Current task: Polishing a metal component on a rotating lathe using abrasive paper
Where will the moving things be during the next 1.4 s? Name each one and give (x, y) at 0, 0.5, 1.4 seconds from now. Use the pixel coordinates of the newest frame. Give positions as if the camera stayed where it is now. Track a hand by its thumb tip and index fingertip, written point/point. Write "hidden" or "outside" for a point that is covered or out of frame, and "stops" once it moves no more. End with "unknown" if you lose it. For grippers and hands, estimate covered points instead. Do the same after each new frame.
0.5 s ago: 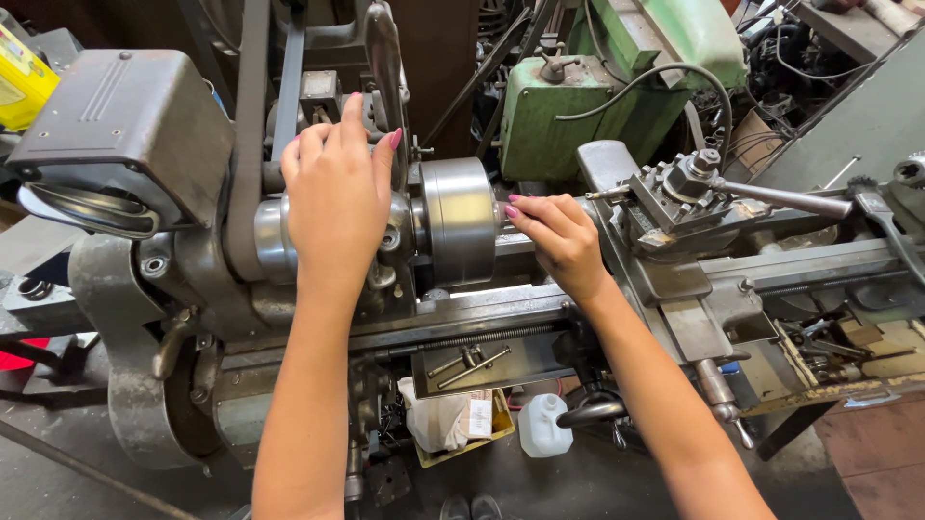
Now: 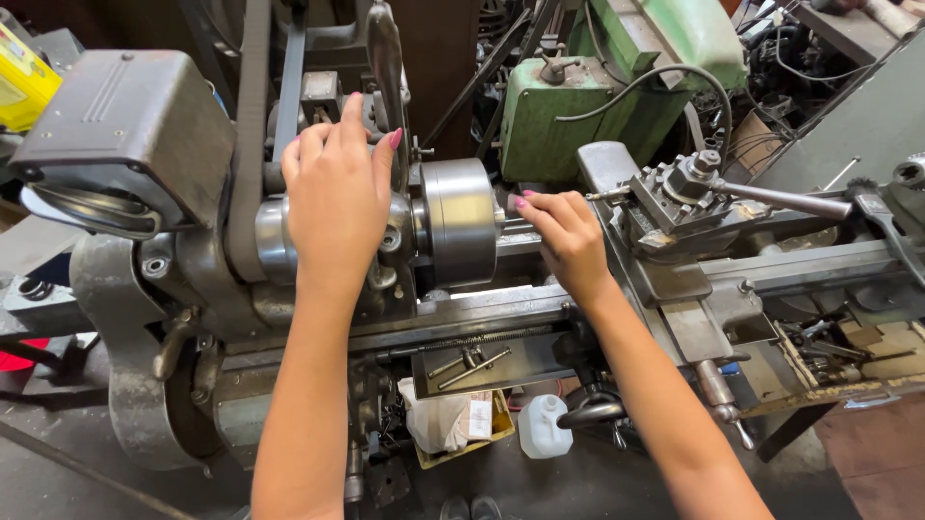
small piece of abrasive paper: (515, 201) (535, 186) (508, 195)
right hand: (549, 212)/(520, 202) (544, 196)/(547, 178) (522, 217)/(510, 199)

